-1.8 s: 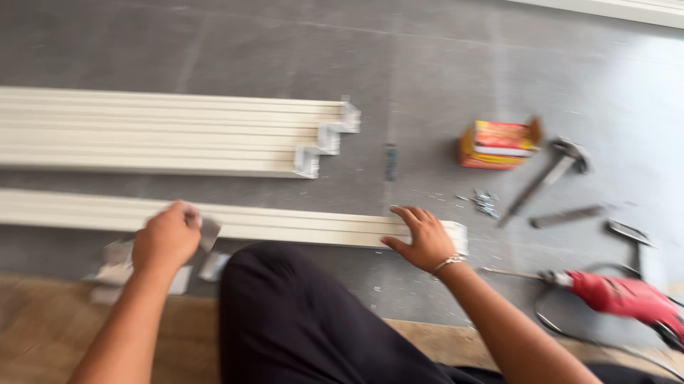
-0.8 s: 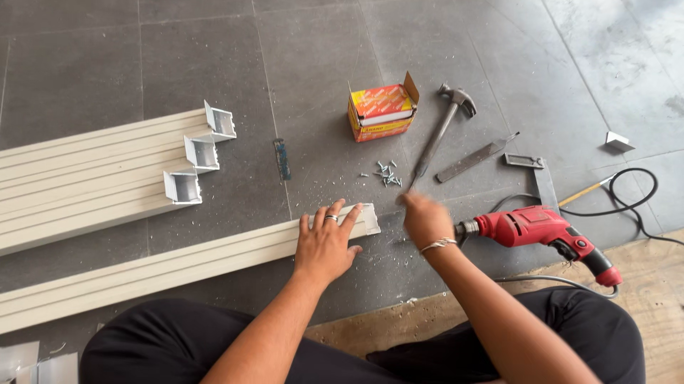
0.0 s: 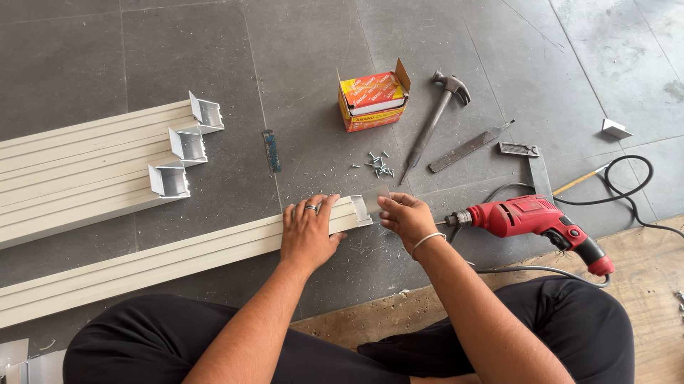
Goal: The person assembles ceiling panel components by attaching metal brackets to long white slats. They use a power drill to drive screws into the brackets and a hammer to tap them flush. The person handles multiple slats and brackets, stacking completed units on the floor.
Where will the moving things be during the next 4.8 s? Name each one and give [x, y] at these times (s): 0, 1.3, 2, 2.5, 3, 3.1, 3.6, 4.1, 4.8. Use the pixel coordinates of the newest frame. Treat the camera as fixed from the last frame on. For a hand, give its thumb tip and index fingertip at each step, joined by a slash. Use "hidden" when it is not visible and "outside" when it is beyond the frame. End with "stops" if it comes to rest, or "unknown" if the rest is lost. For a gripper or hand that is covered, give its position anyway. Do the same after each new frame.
small metal angle bracket: [375, 199] [362, 217] [379, 202] [357, 224] [381, 212] [373, 220] [372, 221] [389, 210] [397, 219]
left hand: [343, 239]/[332, 196] [339, 238]/[325, 195] [337, 235]/[326, 194] [337, 237]/[326, 195] [337, 237]/[326, 196] [336, 237]/[326, 196] [335, 236]/[326, 195] [333, 238]/[326, 195] [359, 236]/[340, 193]
right hand: [382, 201]/[384, 197] [359, 216]/[363, 210] [372, 206]/[379, 200] [365, 217]/[373, 213] [380, 214]/[386, 209] [374, 222]/[378, 215] [372, 225]/[376, 221] [387, 211]/[383, 205] [394, 223]/[402, 219]

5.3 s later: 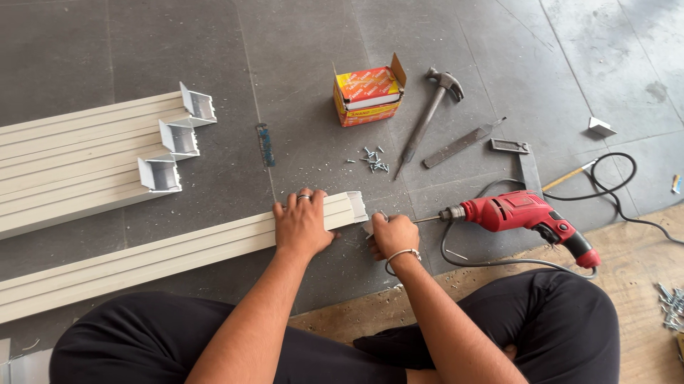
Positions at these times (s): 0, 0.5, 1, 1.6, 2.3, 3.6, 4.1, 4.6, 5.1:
small metal angle bracket: [373, 223] [377, 219] [372, 213] [358, 211] [396, 216] [394, 198] [356, 206] stops
left hand: [338, 239]/[320, 194] [336, 241]/[321, 197] [334, 238]/[321, 197] [336, 240]/[322, 196] [348, 235]/[342, 196] [346, 230]/[353, 188] [348, 235]/[340, 187] [363, 229]/[350, 183] [365, 227]/[354, 184]
right hand: [377, 214]/[374, 230] [384, 204]/[375, 219] [375, 202]/[372, 222] [361, 203]/[369, 213] [399, 199]/[394, 205] [389, 205]/[391, 192] [357, 202]/[359, 207] [358, 190]/[352, 210] [367, 205]/[357, 203]

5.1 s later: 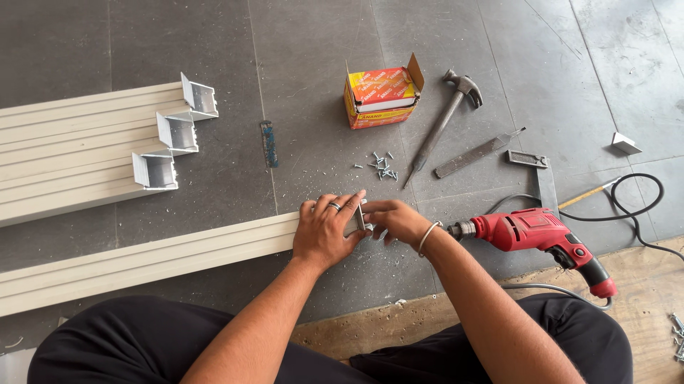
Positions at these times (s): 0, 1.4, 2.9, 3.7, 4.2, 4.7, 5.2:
red corded power drill: [524, 230] [526, 238] [537, 235] stops
metal claw hammer: [442, 118] [442, 118] [442, 118] [447, 116] [450, 151] [436, 181] [427, 194]
right hand: [372, 214]/[362, 210] [521, 193]/[522, 196] [399, 247]/[400, 242] [423, 130]/[454, 122] [443, 151]/[443, 157] [433, 186]/[432, 194] [463, 176]/[455, 164]

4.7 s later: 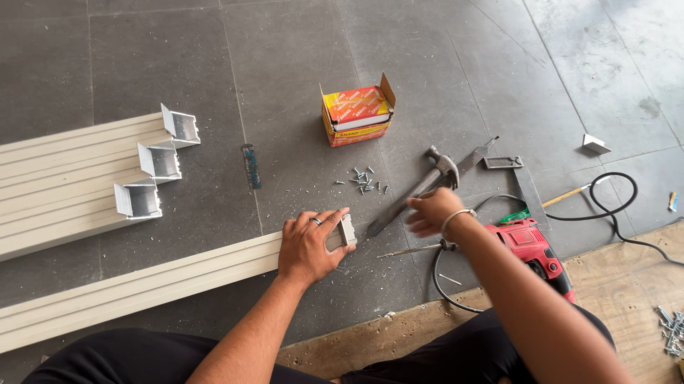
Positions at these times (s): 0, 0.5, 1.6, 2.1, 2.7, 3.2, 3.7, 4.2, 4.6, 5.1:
metal claw hammer: [417, 192] [409, 204] [405, 214] stops
right hand: [414, 197]/[415, 204] [443, 185]/[435, 174] [421, 209]/[421, 206] [427, 221]/[411, 207] [422, 218]/[408, 207] [423, 220]/[409, 208] [425, 219]/[412, 208] [422, 217]/[412, 207] [422, 219]/[411, 208] [420, 221]/[413, 200]

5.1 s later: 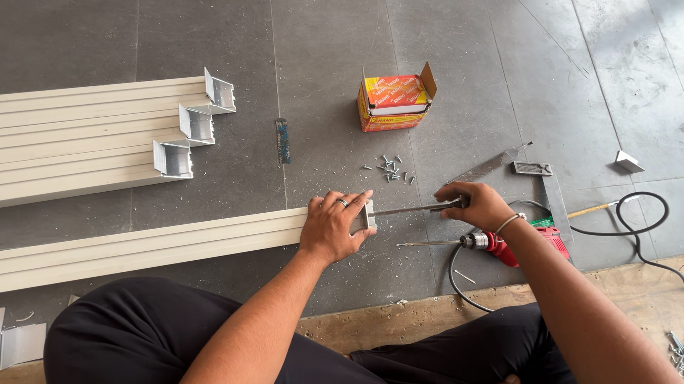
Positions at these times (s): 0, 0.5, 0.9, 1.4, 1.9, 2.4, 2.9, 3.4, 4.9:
red corded power drill: [518, 246] [518, 246] [518, 246] [518, 246] [518, 246] [518, 246] [518, 246] [546, 253] hidden
left hand: [374, 235]/[367, 193] [370, 236]/[368, 192] [365, 241]/[367, 186] [367, 243]/[360, 198] [368, 242]/[360, 198] [370, 237]/[356, 198] [370, 236]/[355, 198] [368, 238]/[352, 200] [373, 235]/[360, 198]
right hand: [442, 216]/[438, 195] [381, 220]/[378, 217] [368, 219]/[366, 216] [381, 212]/[368, 215] [376, 222]/[365, 217] [375, 220]/[366, 212] [564, 217]/[571, 226] [546, 216]/[547, 249] [537, 250]/[525, 179]

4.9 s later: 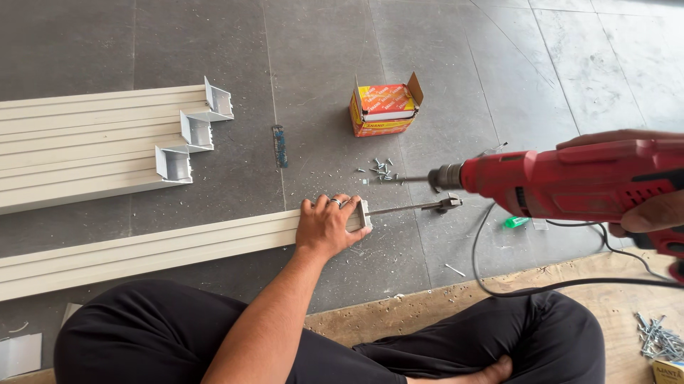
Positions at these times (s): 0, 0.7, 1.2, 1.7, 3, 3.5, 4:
red corded power drill: [566, 181] [433, 188] [427, 198] [431, 213] [415, 203] [415, 192] [418, 185]
left hand: [367, 234]/[354, 199] [369, 234]/[355, 200] [368, 233]/[355, 200] [367, 233]/[355, 200] [371, 238]/[361, 192] stops
right hand: [520, 231]/[506, 172] [489, 233]/[448, 171] [457, 246]/[434, 184] [467, 258]/[435, 195] [462, 253]/[421, 194] [467, 243]/[428, 190] [455, 242]/[432, 186]

